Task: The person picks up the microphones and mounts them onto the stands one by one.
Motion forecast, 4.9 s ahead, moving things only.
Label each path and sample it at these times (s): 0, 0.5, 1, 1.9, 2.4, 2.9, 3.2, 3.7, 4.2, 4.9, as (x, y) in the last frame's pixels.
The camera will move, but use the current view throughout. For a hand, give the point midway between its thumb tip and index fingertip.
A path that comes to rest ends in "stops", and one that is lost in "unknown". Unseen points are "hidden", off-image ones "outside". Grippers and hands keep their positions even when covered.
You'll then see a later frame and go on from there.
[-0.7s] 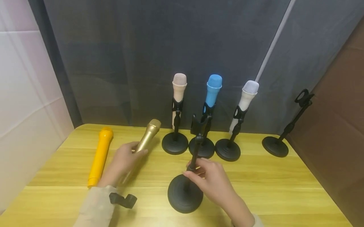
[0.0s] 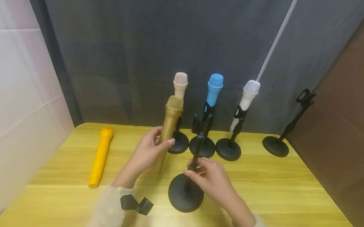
gold microphone: (167, 131) (179, 122) (187, 111) (193, 105) (200, 106) (200, 107) (200, 107) stops
left hand: (164, 135) (175, 121) (181, 113) (197, 112) (205, 114) (203, 115) (204, 114) (204, 116) (204, 118) (205, 121)

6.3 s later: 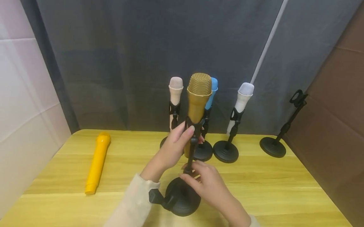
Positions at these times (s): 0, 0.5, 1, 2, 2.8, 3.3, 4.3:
left hand: (189, 130) (170, 142) (184, 164) (186, 173) (185, 175) (184, 175) (183, 172)
right hand: (174, 173) (172, 176) (171, 183) (173, 195) stops

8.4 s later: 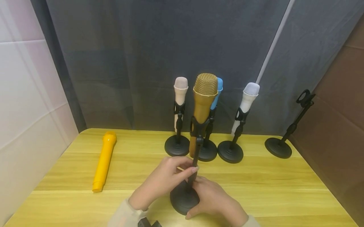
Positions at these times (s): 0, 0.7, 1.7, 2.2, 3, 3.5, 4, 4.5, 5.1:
gold microphone: (201, 115) (201, 115) (202, 133) (203, 141) (203, 141) (199, 140) stops
black microphone stand: (194, 168) (194, 169) (192, 174) stops

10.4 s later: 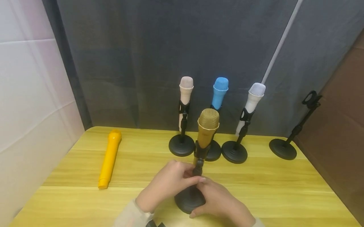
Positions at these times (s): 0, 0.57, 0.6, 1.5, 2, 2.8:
gold microphone: (204, 139) (216, 143) (216, 143) (245, 144) (259, 141) (277, 138)
black microphone stand: (197, 175) (208, 178) (209, 178) (234, 179) (247, 174) (265, 170)
left hand: (193, 178) (193, 200) (193, 200) (214, 202) (226, 196) (241, 189)
right hand: (182, 194) (190, 197) (190, 197) (216, 202) (226, 196) (242, 192)

